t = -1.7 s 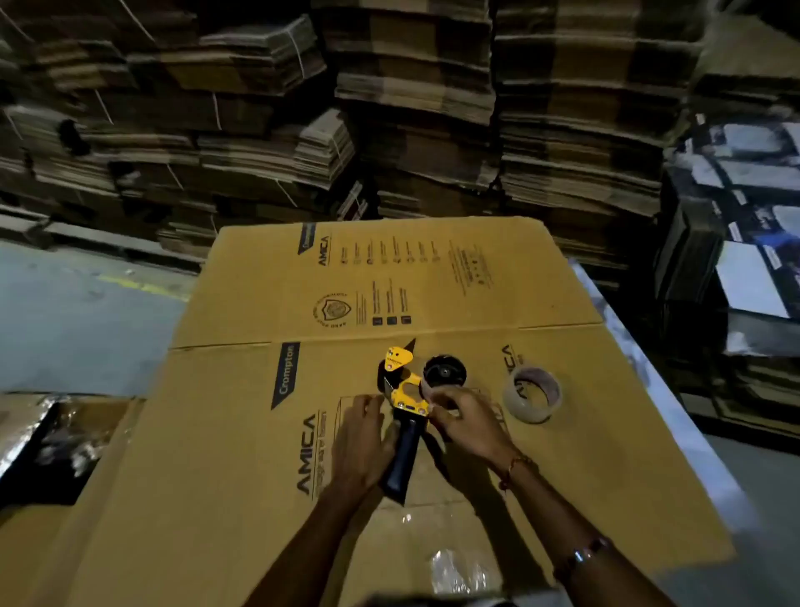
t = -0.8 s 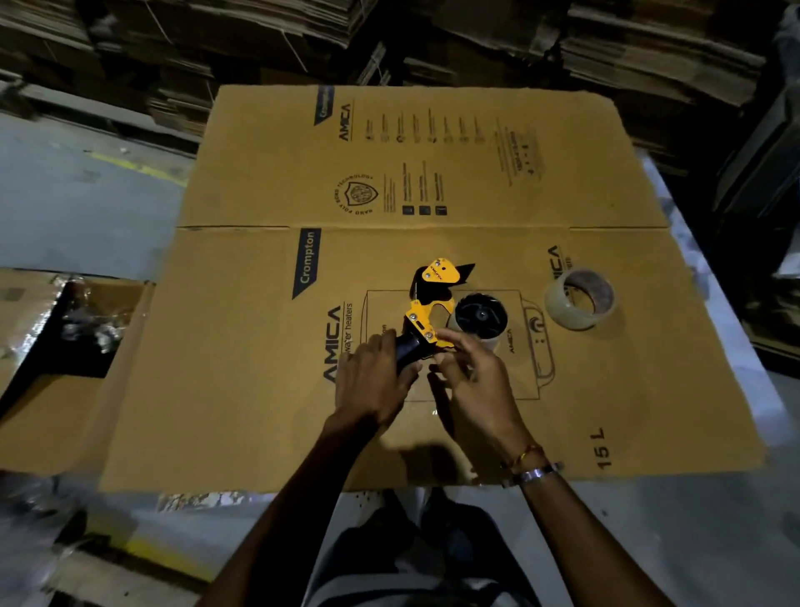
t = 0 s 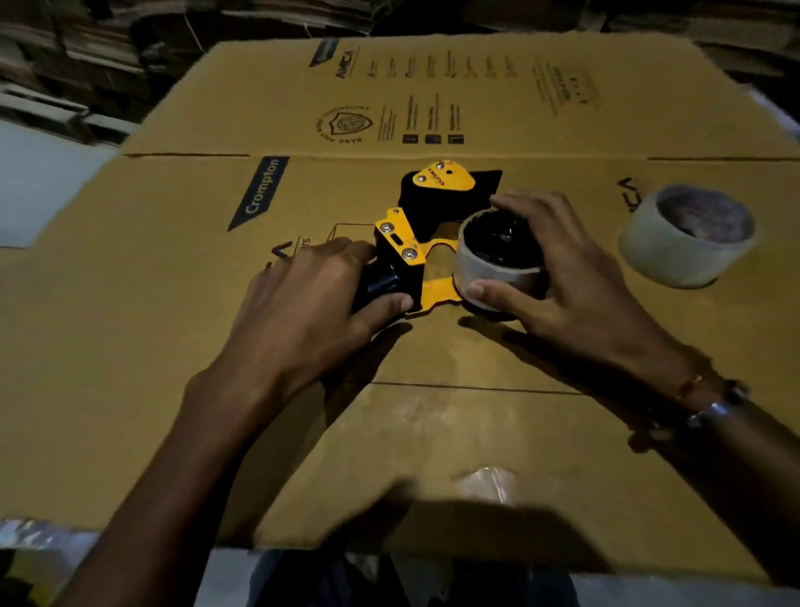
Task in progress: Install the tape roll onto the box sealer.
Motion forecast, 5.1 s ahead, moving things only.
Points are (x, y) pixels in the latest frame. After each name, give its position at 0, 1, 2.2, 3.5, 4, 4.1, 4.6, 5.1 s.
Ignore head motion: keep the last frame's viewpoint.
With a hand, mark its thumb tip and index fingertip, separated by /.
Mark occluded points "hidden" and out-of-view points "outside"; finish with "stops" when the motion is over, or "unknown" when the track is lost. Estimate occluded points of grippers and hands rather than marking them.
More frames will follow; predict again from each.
yellow and black tape dispenser: (419, 257) (392, 321) (416, 328) (435, 334) (415, 341) (413, 333) (410, 337) (421, 310)
empty white tape core: (502, 258) (517, 367) (523, 346) (570, 305) (526, 356) (516, 346) (504, 364) (514, 341)
left hand: (411, 295)/(387, 251) (350, 362)/(330, 312) (376, 330)/(375, 272) (440, 389)/(386, 282) (395, 368)/(357, 303) (391, 369)/(354, 308) (391, 343)/(351, 278) (426, 299)/(392, 290)
right hand: (476, 282)/(493, 201) (469, 420)/(548, 281) (475, 419)/(567, 261) (667, 327)/(565, 274) (491, 387)/(572, 267) (468, 383)/(570, 259) (451, 393)/(532, 270) (460, 377)/(558, 253)

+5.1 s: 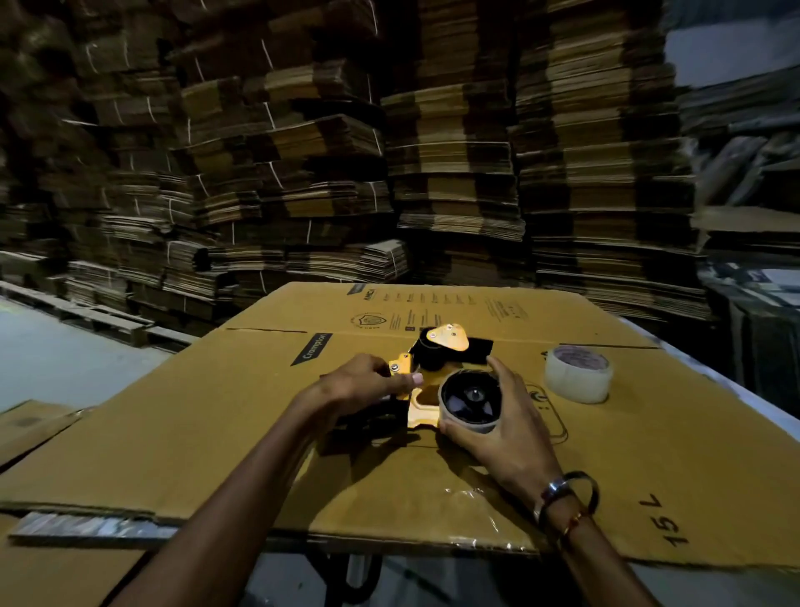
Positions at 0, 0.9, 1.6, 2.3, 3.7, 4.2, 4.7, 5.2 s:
yellow and black tape dispenser: (419, 386) (423, 380) (417, 385) (423, 382) (404, 377) stops
empty white tape core: (472, 402) (486, 400) (472, 401) (471, 413) (448, 410) stops
left hand: (422, 372)/(401, 384) (430, 384)/(407, 360) (408, 364)/(392, 375) (475, 458)/(443, 368) (465, 461)/(434, 378) (468, 465)/(432, 376) stops
right hand: (443, 425)/(488, 353) (448, 427)/(493, 361) (439, 425)/(485, 355) (443, 409)/(490, 356) (429, 451)/(450, 376) (422, 447)/(465, 355) (424, 447)/(449, 374) (427, 444)/(441, 374)

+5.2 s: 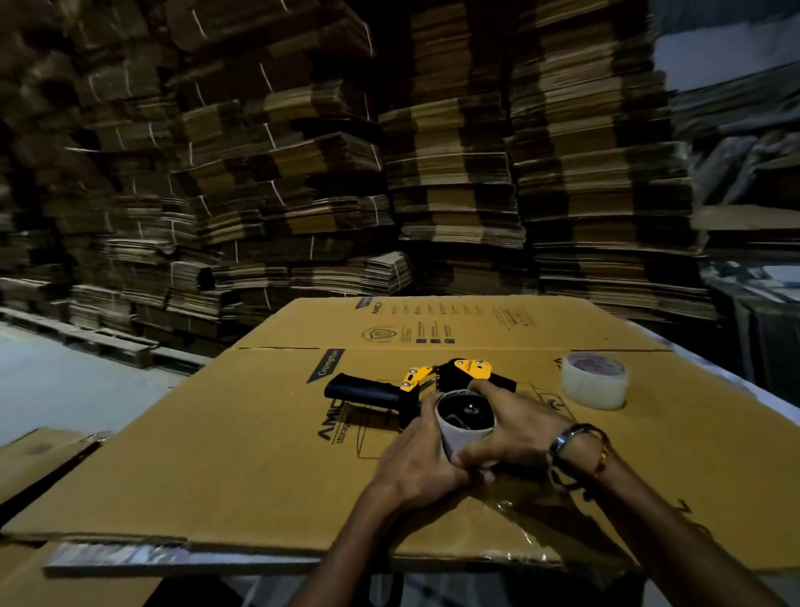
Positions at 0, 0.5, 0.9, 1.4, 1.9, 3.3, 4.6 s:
right hand: (452, 457)/(459, 387) (451, 451)/(461, 392) (448, 447)/(464, 393) (451, 449)/(458, 391) (446, 448)/(461, 387) (449, 446)/(465, 384) (457, 428)/(466, 382)

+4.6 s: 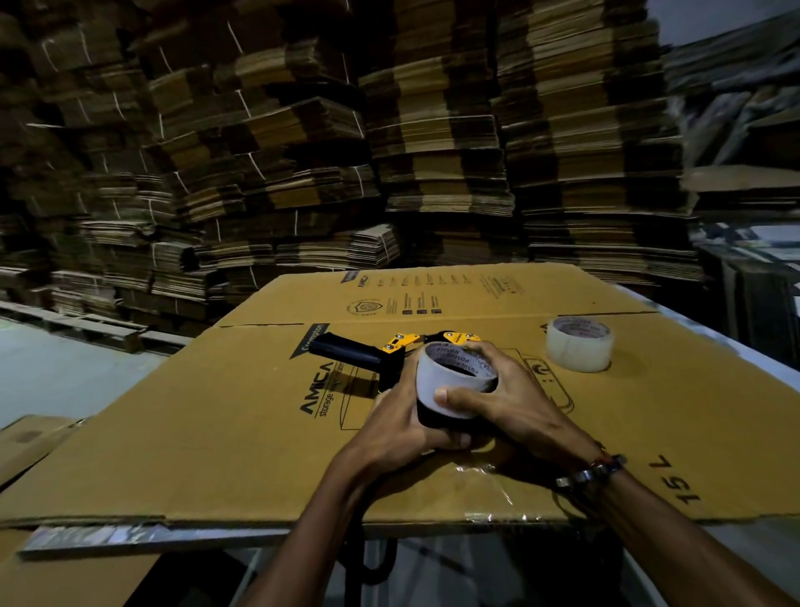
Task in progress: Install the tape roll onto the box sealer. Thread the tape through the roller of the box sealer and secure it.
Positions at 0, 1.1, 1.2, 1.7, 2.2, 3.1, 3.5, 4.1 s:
empty white tape core: (456, 378) (472, 349) (490, 343) (564, 394) (571, 394) stops
clear tape roll: (579, 343) (579, 343) (579, 343) (579, 343) (579, 343) (572, 335) (528, 299) (450, 342)
left hand: (469, 439)/(443, 345) (473, 434)/(432, 359) (474, 436)/(433, 360) (470, 417)/(423, 348) (469, 402)/(428, 337) (471, 403)/(428, 336) (473, 405)/(433, 341) (466, 400)/(420, 319)
right hand: (438, 396)/(447, 350) (459, 348)/(481, 329) (477, 345)/(497, 322) (544, 394)/(568, 354) (569, 349)/(623, 314) (549, 356)/(583, 315) (512, 315)/(539, 277) (424, 364)/(478, 304)

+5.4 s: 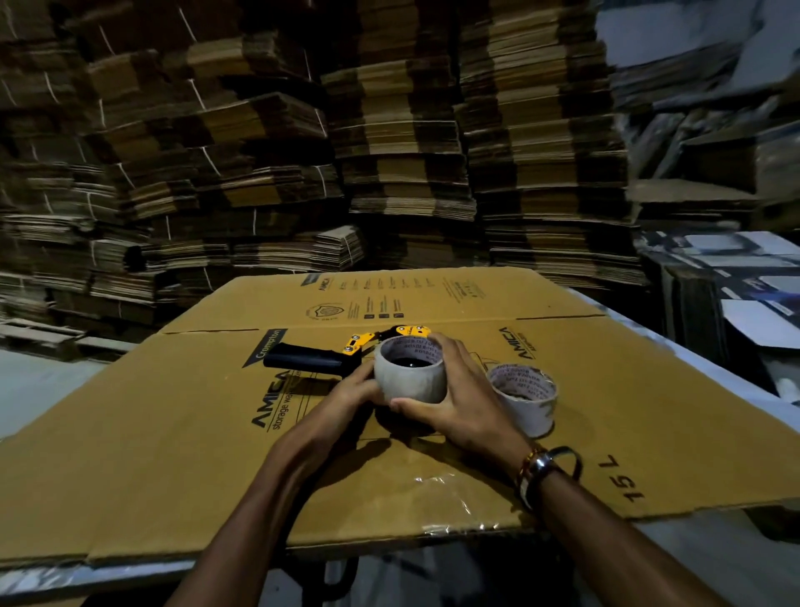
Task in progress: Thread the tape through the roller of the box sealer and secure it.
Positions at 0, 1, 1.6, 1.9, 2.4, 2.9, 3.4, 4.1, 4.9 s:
clear tape roll: (410, 369) (410, 379) (411, 389) stops
left hand: (394, 402)/(403, 359) (394, 370)/(391, 339) (422, 380)/(393, 344) (419, 389)/(397, 350) (413, 386)/(393, 350) (413, 397)/(377, 354) (391, 393)/(377, 352) (395, 386)/(379, 353) (404, 392)/(396, 370)
right hand: (394, 401)/(427, 327) (391, 417)/(422, 351) (397, 420)/(420, 350) (406, 404)/(439, 357) (417, 400)/(444, 370) (423, 397)/(440, 384) (427, 394)/(441, 357) (427, 388)/(437, 349) (447, 381)/(437, 382)

